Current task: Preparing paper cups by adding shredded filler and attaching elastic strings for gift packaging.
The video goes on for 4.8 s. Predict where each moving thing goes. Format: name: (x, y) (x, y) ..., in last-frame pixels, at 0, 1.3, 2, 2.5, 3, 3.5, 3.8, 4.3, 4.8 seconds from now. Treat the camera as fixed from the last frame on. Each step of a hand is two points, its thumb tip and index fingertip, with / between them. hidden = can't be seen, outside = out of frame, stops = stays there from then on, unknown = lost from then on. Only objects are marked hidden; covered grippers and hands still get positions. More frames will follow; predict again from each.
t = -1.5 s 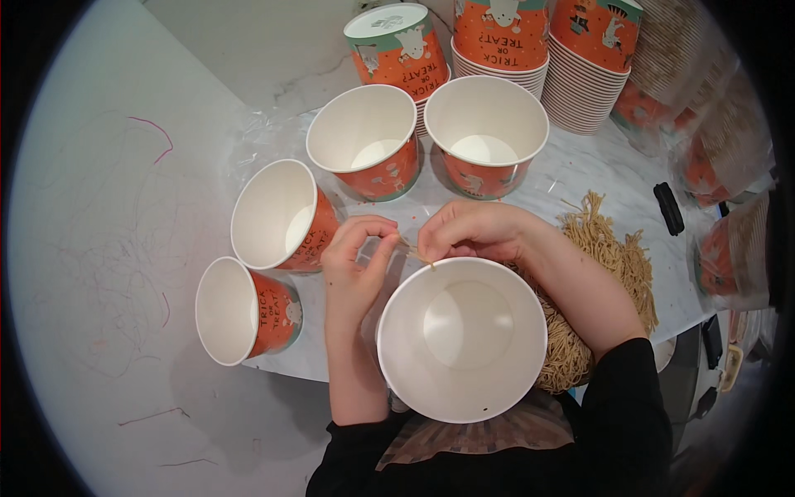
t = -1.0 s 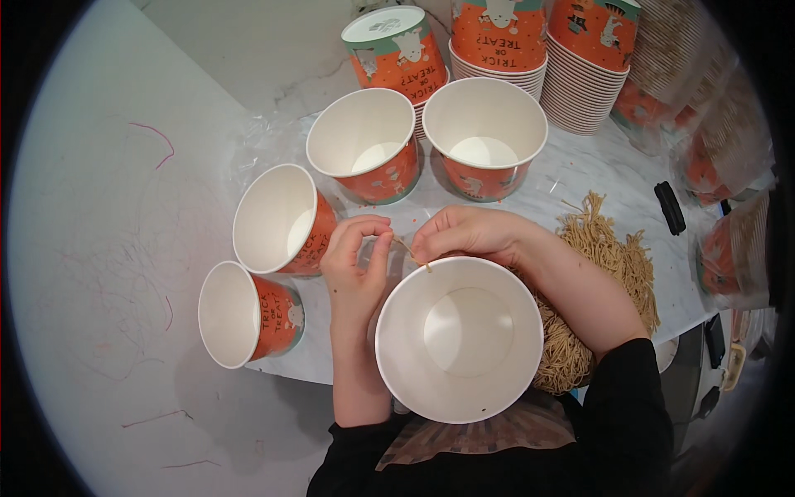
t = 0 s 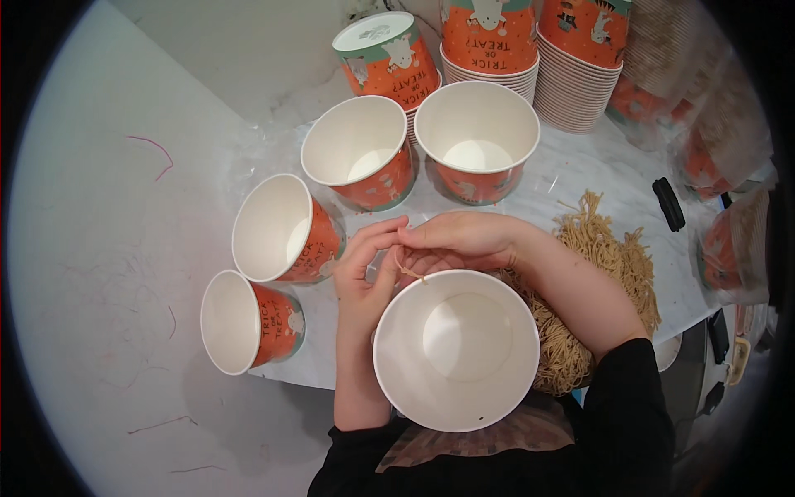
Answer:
orange Halloween paper cup: (457, 347) (412, 281) (413, 267) (413, 267) (413, 267) (411, 253) (427, 270) (421, 287) (429, 286)
tan string: (404, 267) (493, 156) (417, 250) (440, 319) (423, 299) (464, 277) (443, 285) (412, 286) (413, 285)
left hand: (399, 249)/(404, 236) (354, 245)/(353, 232) (409, 282)/(384, 238) (441, 324)/(439, 308) (401, 296)/(406, 305) (464, 298)/(459, 261) (429, 295)/(414, 254) (424, 307)/(398, 259) (402, 303)/(401, 261)
right hand: (401, 233)/(395, 265) (641, 66)/(622, 39) (476, 275)/(459, 243) (457, 334)/(434, 287) (456, 306)/(452, 288) (492, 277)/(489, 262) (464, 289)/(462, 274) (432, 293)/(434, 279) (435, 289)/(443, 281)

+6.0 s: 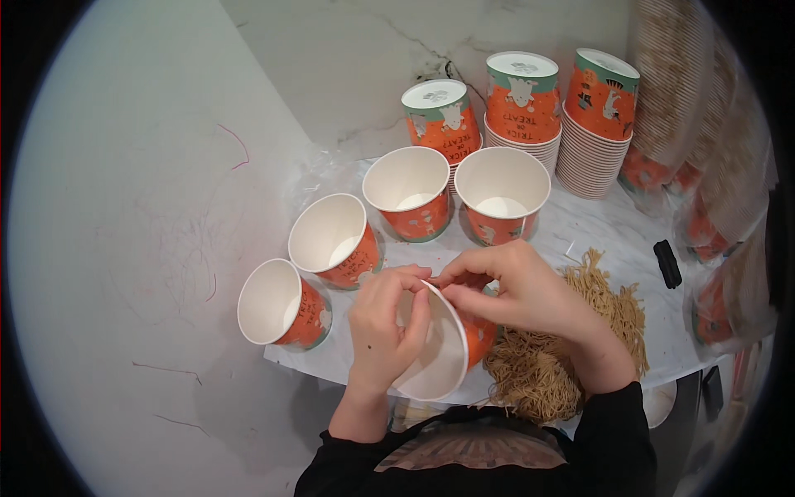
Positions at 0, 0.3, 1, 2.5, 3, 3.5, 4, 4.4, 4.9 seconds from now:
orange Halloween paper cup: (445, 338) (450, 346) (457, 331) (462, 344) (467, 338) (467, 335) (465, 329) stops
tan string: (434, 282) (437, 284) (443, 265) (438, 269) (416, 296) (414, 332) (421, 331) (418, 336) (415, 339)
left hand: (422, 295)/(422, 291) (426, 288)/(425, 285) (426, 273)/(433, 260) (419, 279)/(415, 264) (408, 301)/(406, 282) (438, 271)/(437, 262) (436, 260)/(432, 249) (431, 267)/(427, 257) (437, 275)/(430, 270)
right hand: (455, 297)/(450, 286) (458, 300)/(450, 278) (455, 264)/(449, 258) (446, 271)/(441, 264) (450, 261)/(444, 247) (457, 267)/(461, 237) (457, 274)/(458, 244) (467, 258)/(461, 249) (454, 264)/(454, 258)

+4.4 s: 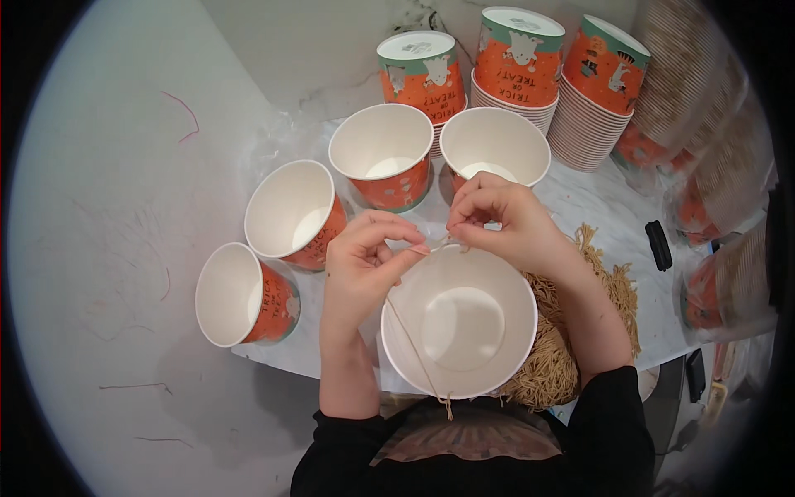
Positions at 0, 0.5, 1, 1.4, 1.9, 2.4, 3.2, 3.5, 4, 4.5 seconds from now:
tan string: (405, 331) (403, 336) (406, 337) (406, 336) (408, 336) (407, 338) (426, 328) stops
left hand: (418, 248)/(412, 236) (425, 258)/(417, 252) (431, 254)/(422, 230) (427, 260)/(427, 228) (424, 255)/(416, 249) (426, 261)/(432, 240) (424, 247)/(428, 241) (420, 235)/(421, 228) stops
right hand: (459, 236)/(453, 225) (448, 247)/(448, 239) (447, 246)/(441, 235) (449, 242)/(443, 226) (446, 249)/(441, 234) (449, 257)/(439, 244) (439, 274)/(438, 258) (441, 255)/(435, 246) (444, 238)/(437, 232) (440, 238)/(441, 225)

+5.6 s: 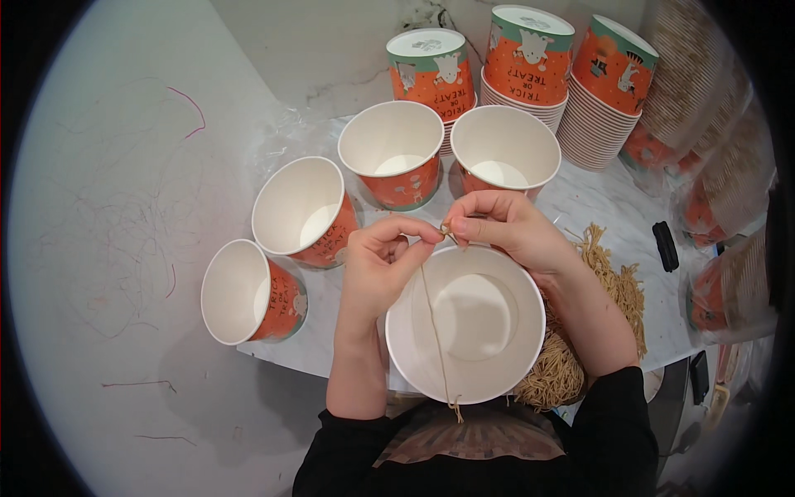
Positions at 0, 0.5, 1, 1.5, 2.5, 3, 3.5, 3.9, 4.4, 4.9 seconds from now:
left hand: (428, 243)/(429, 235) (432, 237)/(435, 237) (430, 244)/(429, 242) (429, 239)/(425, 217) (434, 238)/(433, 228) (431, 240)/(428, 224) (425, 237)/(430, 234) (412, 252)/(417, 250) (435, 259)/(427, 244) (418, 238)/(416, 240)
right hand: (455, 224)/(448, 226) (453, 239)/(445, 231) (458, 225)/(458, 227) (454, 224)/(455, 230) (458, 238)/(458, 234) (457, 237)/(454, 230) (458, 231)/(456, 225) (454, 237)/(453, 236) (448, 248)/(447, 247) (448, 249)/(452, 245)

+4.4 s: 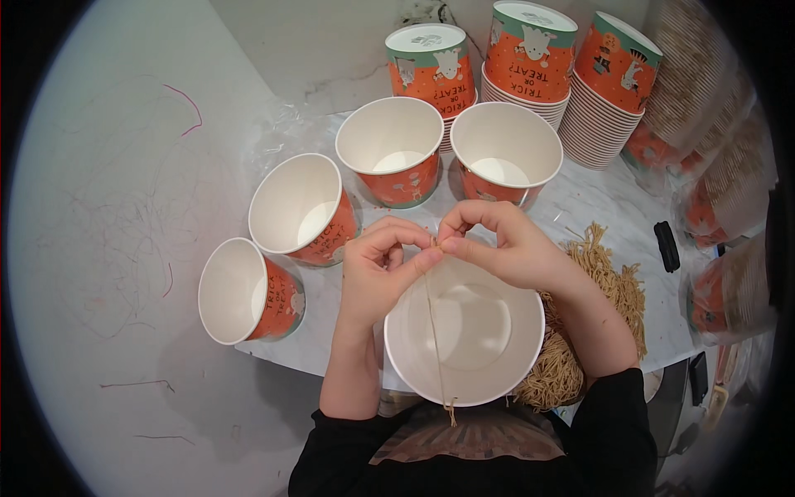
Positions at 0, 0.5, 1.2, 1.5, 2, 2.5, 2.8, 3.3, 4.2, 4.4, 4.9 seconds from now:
orange Halloween paper cup: (465, 326) (462, 331) (466, 331) (470, 340) (471, 338) (469, 336) stops
tan string: (432, 323) (428, 323) (433, 326) (440, 326) (432, 320) (416, 315) (387, 318) (472, 327) (426, 339) (454, 337) (453, 337)
left hand: (435, 258)/(427, 243) (418, 237)/(417, 239) (417, 236)/(417, 238) (434, 241)/(431, 240) (428, 238)/(412, 228) (404, 238)/(380, 238) (358, 244)/(345, 245) (434, 239)/(441, 250) (434, 253)/(434, 260) (433, 246)/(431, 257) (434, 242)/(433, 257)
right hand: (449, 248)/(448, 247) (449, 249)/(453, 244) (452, 252)/(454, 246) (455, 245)/(458, 245) (463, 237)/(462, 231) (472, 253)/(472, 253) (472, 254)/(474, 254) (460, 255)/(461, 258) (446, 258)/(441, 265) (445, 252)/(438, 260) (443, 252)/(439, 260)

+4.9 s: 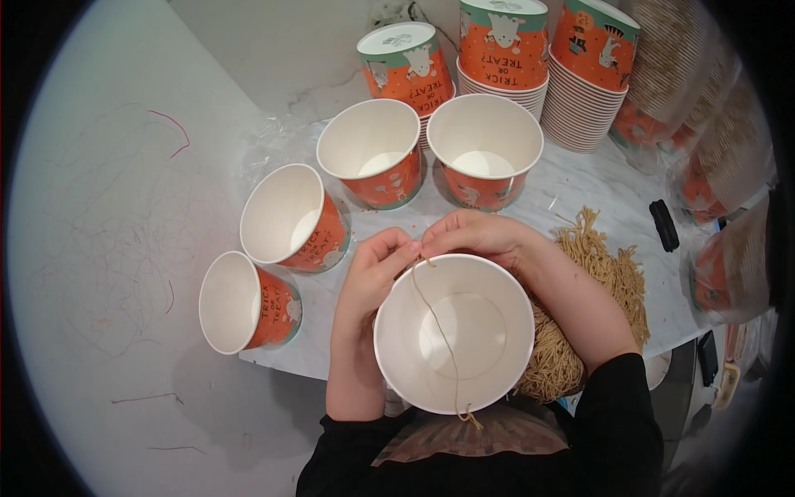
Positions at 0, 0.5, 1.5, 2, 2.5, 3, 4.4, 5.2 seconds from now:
orange Halloween paper cup: (455, 333) (455, 338) (452, 316) (450, 308) (467, 316) (449, 227) (374, 258) (379, 237)
tan string: (443, 333) (438, 336) (442, 319) (438, 313) (423, 298) (349, 177) hidden hidden
left hand: (417, 241)/(417, 255) (419, 243)/(421, 257) (405, 235)/(409, 249) (402, 226)/(408, 237) (364, 233)/(415, 220) (329, 220)/(369, 187) (381, 318)/(314, 275) (385, 282)/(321, 249)
right hand: (427, 249)/(424, 258) (436, 256)/(431, 260) (430, 228)/(432, 240) (516, 268)/(489, 266) (516, 254)/(497, 238) (476, 173)/(461, 184) (436, 239)/(441, 240) (492, 276)/(490, 255)

